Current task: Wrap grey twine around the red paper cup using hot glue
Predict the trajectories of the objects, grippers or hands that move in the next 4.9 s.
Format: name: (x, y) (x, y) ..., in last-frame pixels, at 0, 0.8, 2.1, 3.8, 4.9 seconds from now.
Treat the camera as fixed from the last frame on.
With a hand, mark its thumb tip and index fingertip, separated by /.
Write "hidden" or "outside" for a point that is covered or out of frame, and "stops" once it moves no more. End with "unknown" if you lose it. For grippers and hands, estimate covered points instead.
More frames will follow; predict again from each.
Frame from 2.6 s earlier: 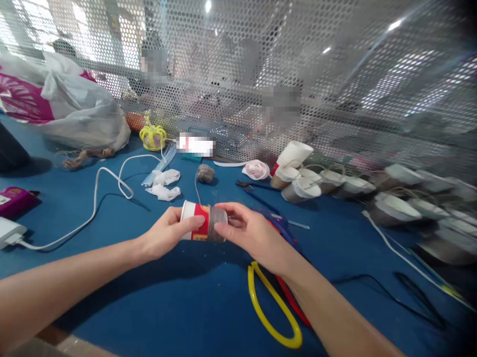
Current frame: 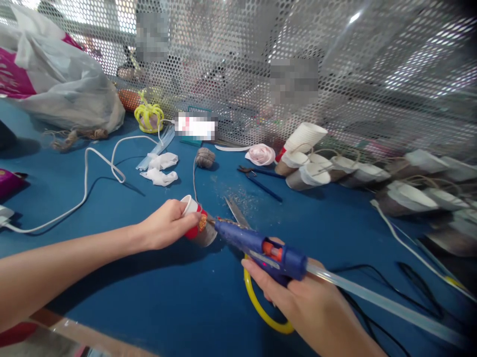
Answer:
blue hot glue gun: (262, 251) (262, 254) (258, 263) hidden (260, 235)
left hand: (201, 216)/(198, 232) (200, 216)/(199, 231) (199, 217)/(203, 233) (198, 220)/(203, 234) (198, 220)/(185, 233)
right hand: (255, 265)/(246, 259) (251, 260)/(242, 259) (251, 266)/(246, 272) unknown

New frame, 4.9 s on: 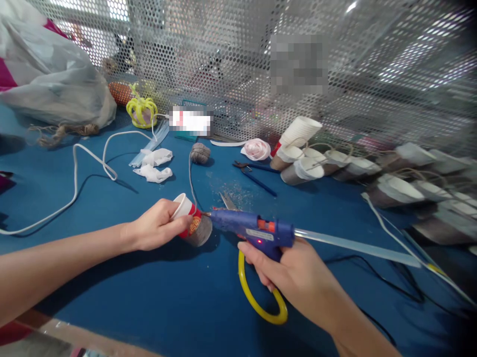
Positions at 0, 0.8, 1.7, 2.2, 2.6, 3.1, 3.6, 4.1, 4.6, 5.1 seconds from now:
blue hot glue gun: (253, 230) (256, 239) (246, 267) (251, 228) (252, 228) (247, 259) (252, 249) (247, 224) (274, 190) (272, 198)
left hand: (192, 217)/(179, 230) (192, 217)/(184, 232) (193, 215)/(193, 232) (192, 221)/(178, 233) (191, 220)/(179, 232) (193, 212)/(195, 227) (193, 213)/(191, 229) (192, 219)/(177, 231) (192, 222)/(176, 235) (193, 233)/(175, 245)
right hand: (241, 242)/(256, 266) (242, 251)/(250, 272) (244, 268)/(237, 268) (239, 241)/(255, 267) (240, 243)/(247, 261) (241, 266)/(235, 263) (241, 258)/(240, 259) (237, 238)/(254, 261) (264, 200)/(267, 206) (267, 195)/(285, 213)

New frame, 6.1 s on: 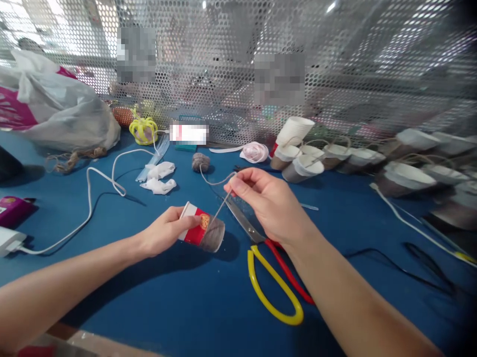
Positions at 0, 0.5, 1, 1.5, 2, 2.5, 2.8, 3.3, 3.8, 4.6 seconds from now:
grey twine strand: (226, 196) (220, 200) (213, 200) (206, 197) (207, 196) (204, 198) (196, 189) stops
left hand: (203, 218)/(200, 229) (205, 232)/(196, 247) (201, 242)/(189, 254) (203, 228)/(192, 242) (205, 228)/(192, 242) (195, 245)/(185, 256) (192, 244)/(191, 254) (202, 211)/(205, 219) (207, 221)/(201, 232) (200, 212)/(200, 228)
right hand: (229, 179)/(232, 183) (220, 187)/(222, 195) (211, 197)/(214, 203) (209, 198)/(212, 205) (210, 197)/(215, 204) (203, 208)/(207, 213) (218, 191)/(206, 197) (211, 236)/(211, 209) (216, 218)/(195, 213) (280, 211)/(285, 208)

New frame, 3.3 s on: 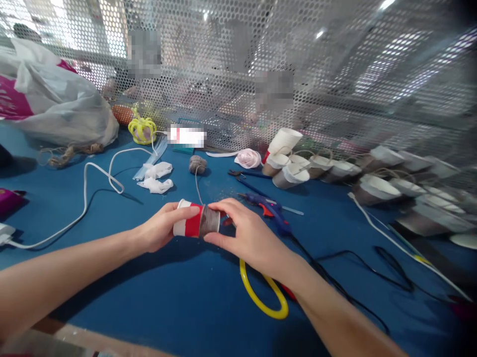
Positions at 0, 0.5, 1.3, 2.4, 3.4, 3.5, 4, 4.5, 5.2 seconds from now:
red paper cup wrapped in twine: (198, 220) (198, 230) (196, 222) (195, 222) (195, 221) (195, 221) (195, 221) (194, 223) (197, 226)
blue hot glue gun: (269, 209) (269, 209) (268, 204) (251, 236) (250, 251) (249, 252) (250, 252) (254, 247) (255, 234)
left hand: (200, 209)/(202, 218) (203, 220)/(197, 230) (197, 211)/(196, 226) (196, 212)/(187, 228) (196, 211)/(196, 227) (196, 210)/(194, 226) (195, 211)/(196, 226) (195, 213)/(194, 230) (194, 219)/(188, 235)
right hand: (207, 233)/(207, 208) (213, 216)/(192, 212) (270, 213)/(274, 211) (243, 251)/(238, 252) (240, 254)/(238, 259) (239, 258)/(239, 262) (238, 259)/(239, 260) (243, 253)/(242, 258) (244, 247)/(259, 274)

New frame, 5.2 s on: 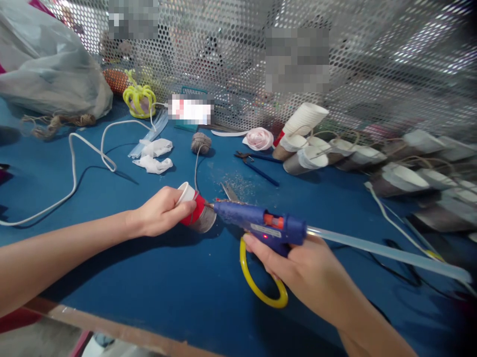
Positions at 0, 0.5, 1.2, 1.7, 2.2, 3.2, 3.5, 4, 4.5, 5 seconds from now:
blue hot glue gun: (262, 223) (262, 228) (254, 247) (253, 252) (254, 237) (255, 210) (262, 223) (278, 178) (275, 183) (270, 189)
grey twine strand: (196, 172) (196, 172) (196, 172) (196, 172) (196, 172) (196, 172) (196, 172) (196, 172) (196, 172) (215, 182)
left hand: (194, 203)/(186, 220) (196, 202)/(194, 219) (197, 200)/(194, 219) (195, 198)/(190, 217) (194, 205)/(185, 220) (194, 206)/(184, 221) (195, 204)/(185, 220) (195, 209)/(181, 224) (199, 218)/(182, 233) (199, 203)/(185, 222)
right hand: (250, 237)/(264, 267) (255, 247)/(249, 259) (246, 251)/(247, 254) (247, 256)/(244, 259) unknown

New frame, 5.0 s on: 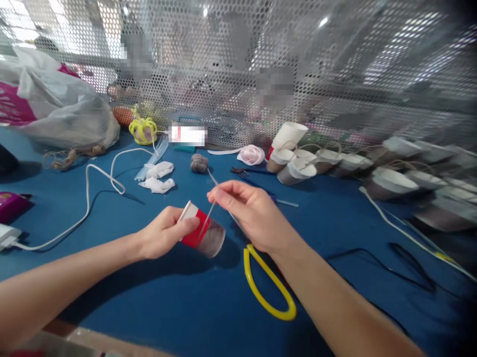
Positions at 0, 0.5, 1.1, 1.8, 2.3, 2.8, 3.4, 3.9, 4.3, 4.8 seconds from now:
red paper cup wrapped in twine: (202, 231) (199, 234) (203, 233) (205, 235) (204, 236) (193, 214) (202, 214) (201, 226) (202, 237) (199, 228)
grey twine strand: (213, 198) (219, 203) (221, 201) (209, 203) (207, 201) (203, 184) stops
left hand: (200, 218)/(189, 236) (200, 214)/(194, 229) (201, 218)/(195, 237) (198, 229)/(183, 249) (195, 231)/(180, 249) (189, 197)/(193, 211) (191, 205)/(200, 224) (204, 215)/(201, 230) (207, 223)/(204, 237) (200, 211)/(196, 229)
right hand: (212, 192)/(211, 198) (218, 189)/(220, 197) (220, 189)/(223, 197) (209, 201)/(213, 211) (206, 205)/(211, 215) (206, 202)/(206, 194) (203, 236)/(202, 196) (213, 197)/(191, 189) (205, 198)/(199, 198) (214, 202)/(206, 218)

